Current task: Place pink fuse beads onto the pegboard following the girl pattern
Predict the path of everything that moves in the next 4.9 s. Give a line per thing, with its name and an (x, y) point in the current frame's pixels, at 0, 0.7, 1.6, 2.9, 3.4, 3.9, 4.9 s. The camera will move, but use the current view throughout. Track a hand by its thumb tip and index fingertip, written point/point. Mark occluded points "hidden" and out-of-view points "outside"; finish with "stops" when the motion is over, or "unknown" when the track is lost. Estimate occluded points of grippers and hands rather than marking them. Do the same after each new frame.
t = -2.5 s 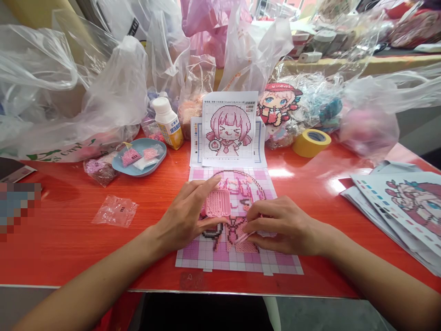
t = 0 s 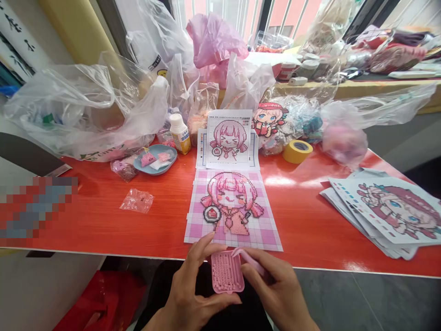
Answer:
pink bead tray: (227, 271) (225, 278) (206, 263) (205, 244) (217, 249) (213, 242) (219, 247)
pink tweezers: (249, 260) (247, 259) (289, 242) (283, 241) stops
left hand: (238, 302)/(210, 237) (215, 254)/(242, 256) (203, 245)/(219, 243) (204, 222)/(220, 227) (214, 222)/(228, 228) (211, 221)/(228, 226) (216, 220)/(233, 226)
right hand: (244, 264)/(237, 254) (236, 269)/(236, 285) (278, 246)/(275, 257) (272, 243)/(266, 243) (271, 243)/(266, 239) stops

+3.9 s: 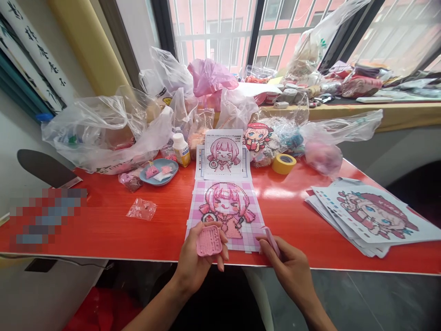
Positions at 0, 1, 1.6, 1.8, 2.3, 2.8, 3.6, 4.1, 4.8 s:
pink bead tray: (209, 241) (215, 244) (204, 233) (204, 235) (207, 240) (205, 235) (201, 235) (206, 243) (214, 242)
left hand: (209, 222)/(223, 228) (212, 220)/(227, 226) (200, 217)/(210, 218) (200, 219)/(213, 221) (203, 220)/(218, 223) (200, 215)/(215, 217) (202, 218)/(212, 221) (199, 219)/(216, 223) (208, 218)/(224, 223)

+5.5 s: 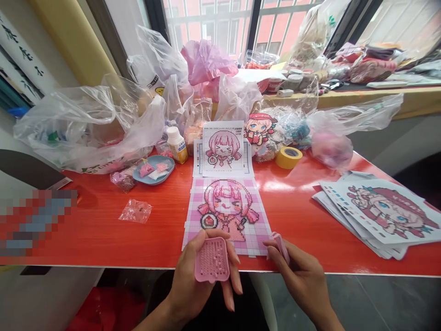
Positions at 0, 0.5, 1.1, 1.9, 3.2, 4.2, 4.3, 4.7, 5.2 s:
pink bead tray: (212, 260) (213, 251) (217, 259) (214, 262) (219, 265) (213, 268) (213, 268) (215, 265) (214, 263)
pink tweezers: (282, 247) (282, 247) (282, 248) (281, 247) (242, 253) (245, 238) stops
left hand: (203, 226)/(228, 235) (205, 225)/(225, 229) (204, 235)/(225, 235) (206, 232)/(230, 239) (209, 245)/(231, 245) (200, 247)/(220, 245) (201, 248)/(219, 245) (204, 247)/(219, 246) (235, 287)/(221, 248)
right hand: (270, 248)/(265, 248) (270, 248)/(264, 244) (270, 248)/(264, 243) (270, 249)/(265, 244) (250, 252)/(246, 247) (251, 241)/(250, 238) (248, 240)/(248, 237) stops

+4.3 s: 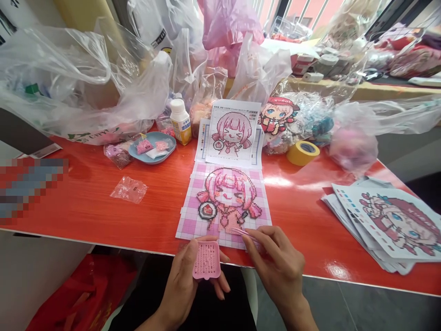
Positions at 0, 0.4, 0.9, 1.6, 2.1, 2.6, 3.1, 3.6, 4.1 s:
pink bead tray: (206, 260) (209, 258) (208, 256) (167, 240) (169, 243) (198, 243) (207, 244) (208, 247) (211, 245)
left hand: (195, 238)/(215, 237) (199, 238)/(215, 238) (229, 286)/(217, 241) (184, 245)/(170, 221) (186, 248)/(171, 223) (208, 255)/(201, 226) (222, 263)/(213, 228) (225, 267)/(213, 231) (226, 270)/(214, 226)

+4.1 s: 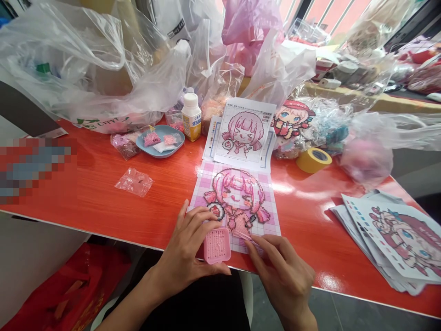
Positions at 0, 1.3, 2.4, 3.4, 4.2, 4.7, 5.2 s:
pink bead tray: (217, 246) (219, 256) stops
pink tweezers: (247, 238) (243, 249) (251, 240) (250, 239) stops
left hand: (232, 273)/(221, 226) (230, 266)/(221, 237) (231, 262)/(222, 233) (231, 263)/(221, 234) (231, 264)/(221, 234) (234, 270)/(221, 234) (230, 263)/(222, 234)
right hand: (252, 240)/(254, 237) (247, 250)/(246, 245) (258, 244)/(257, 241) (255, 242)/(256, 241) stops

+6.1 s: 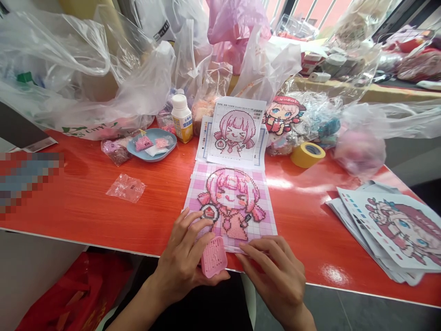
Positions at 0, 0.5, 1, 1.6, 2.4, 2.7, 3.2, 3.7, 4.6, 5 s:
pink tweezers: (238, 250) (238, 249) (244, 241) (243, 242) (243, 242) (242, 243) (235, 247) (235, 246) (239, 238) (240, 238)
left hand: (227, 267)/(217, 237) (228, 267)/(217, 237) (230, 271)/(216, 237) (228, 268)/(216, 237) (228, 268)/(216, 237) (228, 267)/(216, 237) (227, 266)/(216, 237) (227, 270)/(216, 238) (231, 276)/(217, 238) (231, 276)/(216, 238)
right hand: (244, 249)/(242, 248) (246, 249)/(245, 249) (251, 244)/(251, 243) (251, 245)/(250, 242) (250, 244)/(250, 241) (252, 246)/(250, 243) (242, 246)/(239, 245) (242, 246)/(241, 246) (249, 243)/(247, 239) (248, 241)/(247, 238)

